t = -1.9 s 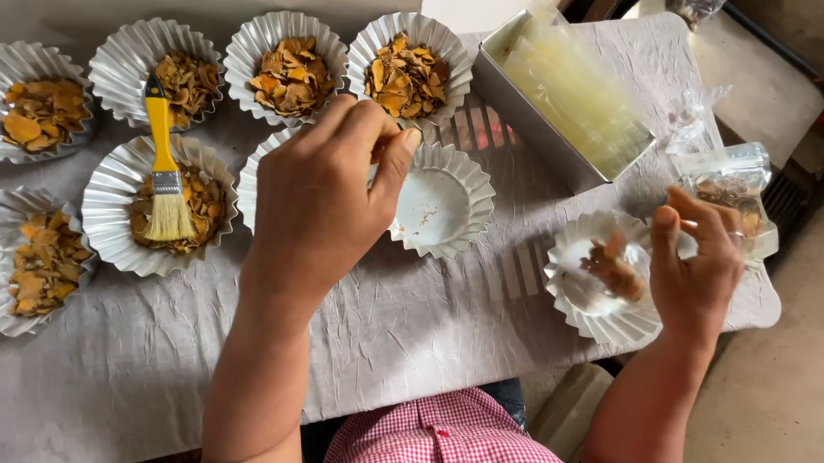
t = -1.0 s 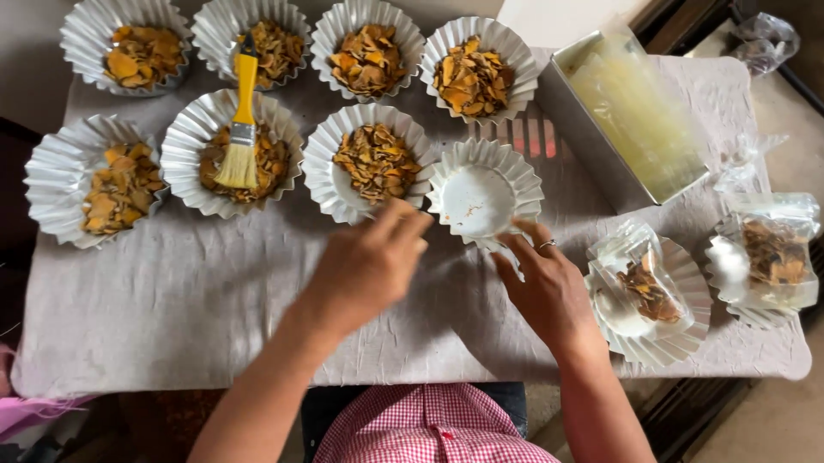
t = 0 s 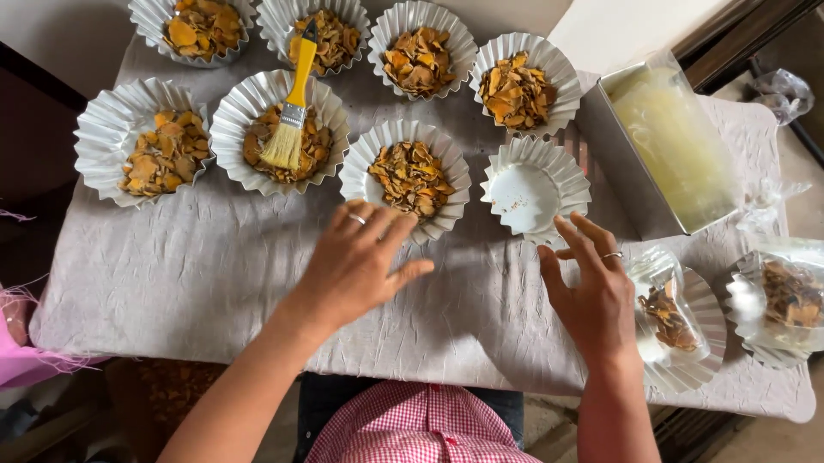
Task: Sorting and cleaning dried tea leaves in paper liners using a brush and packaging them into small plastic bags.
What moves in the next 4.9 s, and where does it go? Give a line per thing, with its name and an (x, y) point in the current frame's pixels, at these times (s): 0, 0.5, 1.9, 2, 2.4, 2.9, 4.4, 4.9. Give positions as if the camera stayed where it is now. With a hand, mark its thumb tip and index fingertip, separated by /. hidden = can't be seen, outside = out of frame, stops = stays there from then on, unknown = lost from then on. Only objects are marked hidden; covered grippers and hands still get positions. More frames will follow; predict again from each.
yellow-handled paintbrush: (296, 96) (300, 89) (321, 114) (323, 114) (328, 114) (320, 114) (327, 113) (341, 126)
left hand: (435, 263)/(414, 222) (312, 106)/(291, 106) (355, 119)/(353, 115) (354, 115)/(353, 112) (356, 116)/(350, 110) (346, 116)/(357, 115) (355, 116)/(359, 117) (374, 132)/(377, 129)
right hand: (543, 250)/(556, 221) (396, 188)/(402, 147) (512, 160)/(517, 149) (526, 176)/(522, 167) (407, 188)/(414, 151) (418, 155)/(421, 147) (430, 177)/(425, 164) (437, 157)/(436, 149)

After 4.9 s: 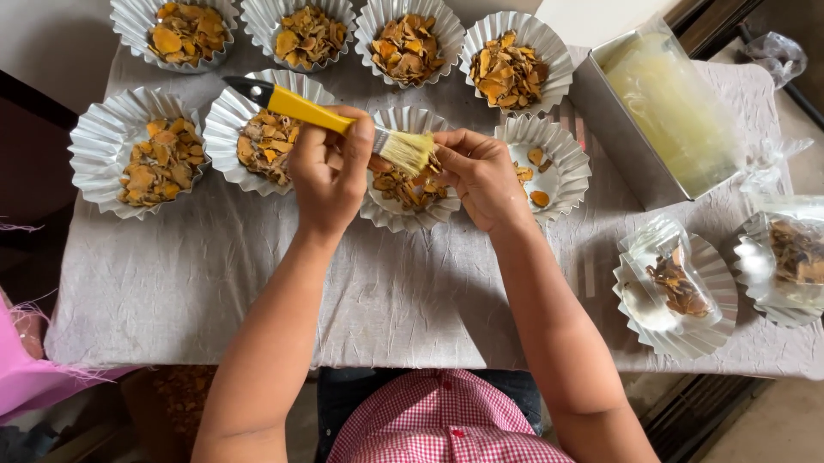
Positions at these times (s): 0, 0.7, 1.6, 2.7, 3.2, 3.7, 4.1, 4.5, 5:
yellow-handled paintbrush: (331, 121) (288, 101) (326, 119) (295, 106) (312, 119) (290, 115) (301, 114) (316, 115) (340, 114)
bunch of dried orange-brown slices: (411, 180) (411, 180) (414, 164) (397, 173) (427, 141) (508, 138) (529, 177) stops
left hand: (365, 124)/(367, 121) (315, 97)/(319, 98) (362, 121)/(356, 115) (328, 104)/(330, 103) (346, 118)/(349, 113) (329, 111)/(328, 103) (341, 112)/(336, 102) (351, 113)/(343, 102) (365, 114)/(367, 107)
right hand: (430, 147)/(428, 138) (411, 188)/(421, 158) (420, 142)/(406, 134) (399, 179)/(398, 166) (433, 143)/(424, 138) (506, 144)/(504, 132) (496, 165)/(508, 140) (401, 189)/(394, 177) (430, 145)/(423, 136)

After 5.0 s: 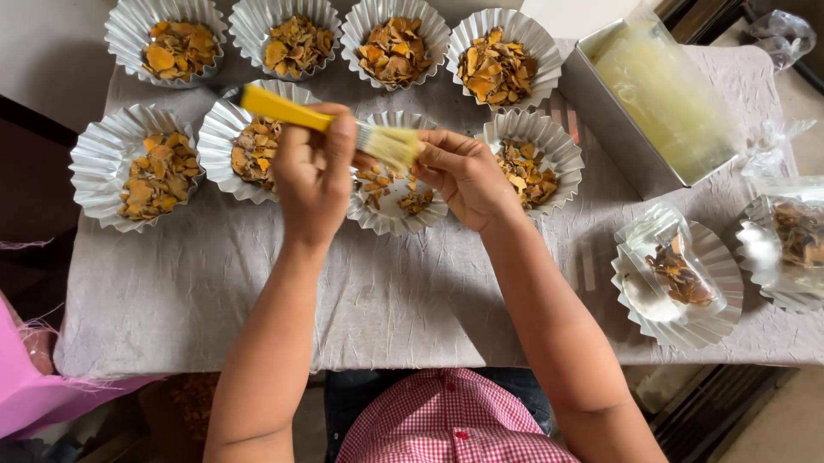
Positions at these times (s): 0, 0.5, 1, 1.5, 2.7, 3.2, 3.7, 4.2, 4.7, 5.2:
yellow-handled paintbrush: (322, 122) (292, 113) (311, 116) (297, 114) (299, 120) (333, 132) (324, 128) (312, 126) (304, 124) (299, 123)
left hand: (345, 121)/(349, 114) (319, 114)/(326, 109) (336, 117)/(335, 115) (325, 114)/(325, 112) (324, 118)/(333, 113) (361, 137)/(361, 132) (349, 126)/(346, 124) (341, 124)/(337, 119) (333, 120)/(328, 115) (326, 120)/(320, 114)
right hand: (417, 148)/(411, 138) (418, 143)/(408, 132) (516, 161)/(535, 138) (403, 199)/(399, 172) (411, 159)/(411, 146) (431, 156)/(425, 144) (500, 152)/(503, 144) (402, 184)/(400, 169) (394, 190)/(396, 163) (396, 204)/(387, 208)

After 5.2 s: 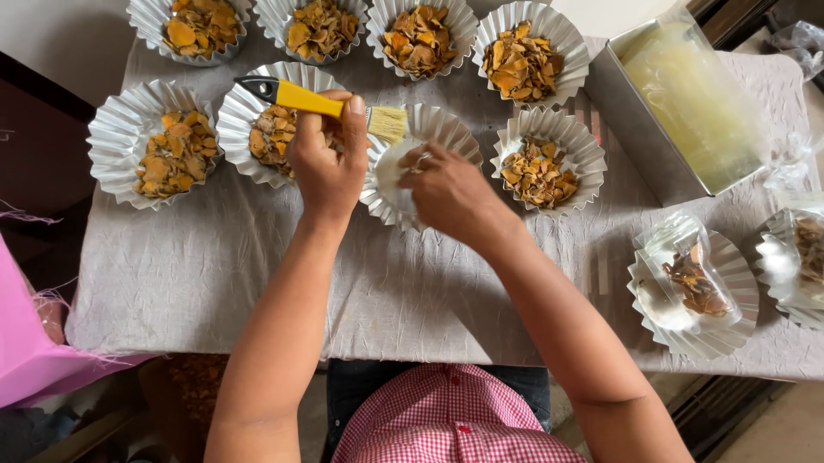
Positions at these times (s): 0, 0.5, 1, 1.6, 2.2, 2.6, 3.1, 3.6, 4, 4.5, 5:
yellow-handled paintbrush: (324, 105) (331, 106) (334, 106) (347, 120) (346, 116) (427, 150) (356, 112) (335, 106) (326, 103) (328, 110) (343, 110)
left hand: (352, 104)/(346, 97) (359, 104)/(353, 99) (360, 104)/(354, 100) (379, 121)/(383, 117) (379, 118)/(376, 116) (445, 161)/(436, 155) (380, 111)/(378, 114) (353, 102)/(356, 109) (350, 97)/(353, 104) (362, 110)/(362, 105) (376, 110)/(373, 105)
right hand: (414, 195)/(404, 199) (428, 187)/(431, 181) (446, 192)/(447, 195) (446, 141)/(439, 138) (550, 144)/(549, 136) (551, 145)/(552, 130) (446, 204)/(437, 189) (410, 191)/(418, 148) (416, 166)/(425, 171) (449, 138)/(443, 136) (543, 152)/(539, 145)

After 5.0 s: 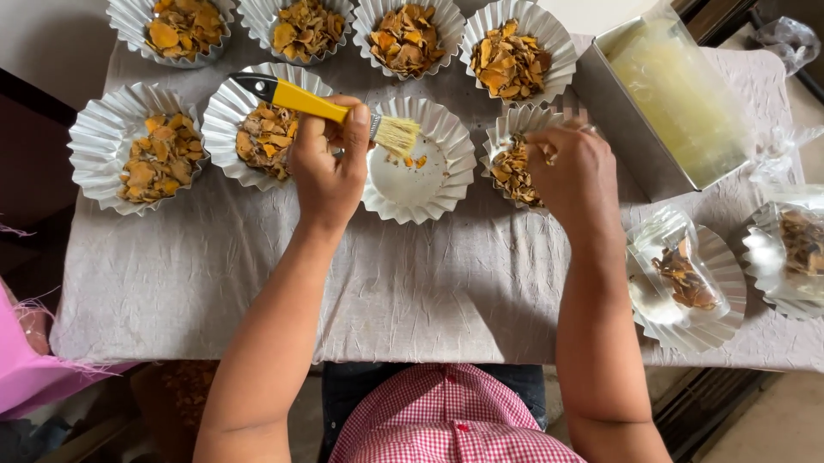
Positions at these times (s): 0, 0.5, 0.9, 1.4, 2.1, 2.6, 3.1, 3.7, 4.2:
yellow-handled paintbrush: (328, 111) (343, 108) (314, 99) (334, 102) (430, 156) (407, 144) (340, 111) (326, 106) (313, 103)
left hand: (361, 111)/(358, 105) (355, 107)/(351, 99) (337, 104)/(335, 96) (352, 106)/(359, 97) (447, 165)/(437, 148) (429, 154)/(420, 148) (361, 110)/(353, 103) (347, 107)/(349, 101) (340, 102)/(340, 97)
right hand: (531, 150)/(526, 143) (406, 171)/(405, 161) (393, 152)/(399, 169) (432, 129)/(427, 125) (507, 145)/(498, 131) (465, 172)/(453, 159) (395, 186)/(402, 171) (426, 132)/(441, 126) (508, 179)/(484, 144)

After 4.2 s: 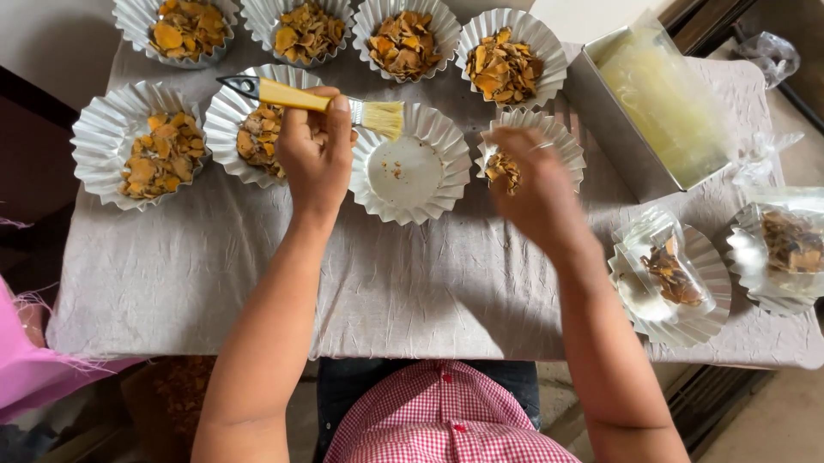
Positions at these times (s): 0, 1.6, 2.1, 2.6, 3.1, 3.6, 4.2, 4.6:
yellow-handled paintbrush: (314, 103) (304, 116) (310, 119) (282, 113) (280, 96) stops
small fluted metal cup: (532, 161) (532, 161) (532, 161) (532, 161) (529, 167) (446, 165) (445, 161) (443, 158)
wide fluted metal cup: (408, 162) outside (799, 329) (821, 329) stops
bunch of dried orange-brown slices: (518, 172) (518, 172) (518, 172) (518, 172) (522, 180) (448, 176) (447, 171) (446, 168)
left hand: (340, 103)/(339, 98) (335, 113)/(332, 109) (342, 117)/(338, 114) (308, 106)/(304, 94) (232, 114)/(295, 76) (328, 141)/(352, 121) (432, 212)/(430, 189) (434, 211)/(428, 186)
right hand: (500, 180)/(478, 146) (812, 419)/(792, 403) (741, 368)/(759, 345) (677, 320)/(706, 301) (523, 241)/(531, 212) (476, 249)/(477, 195) (693, 111)/(705, 102) (682, 128)/(691, 128)

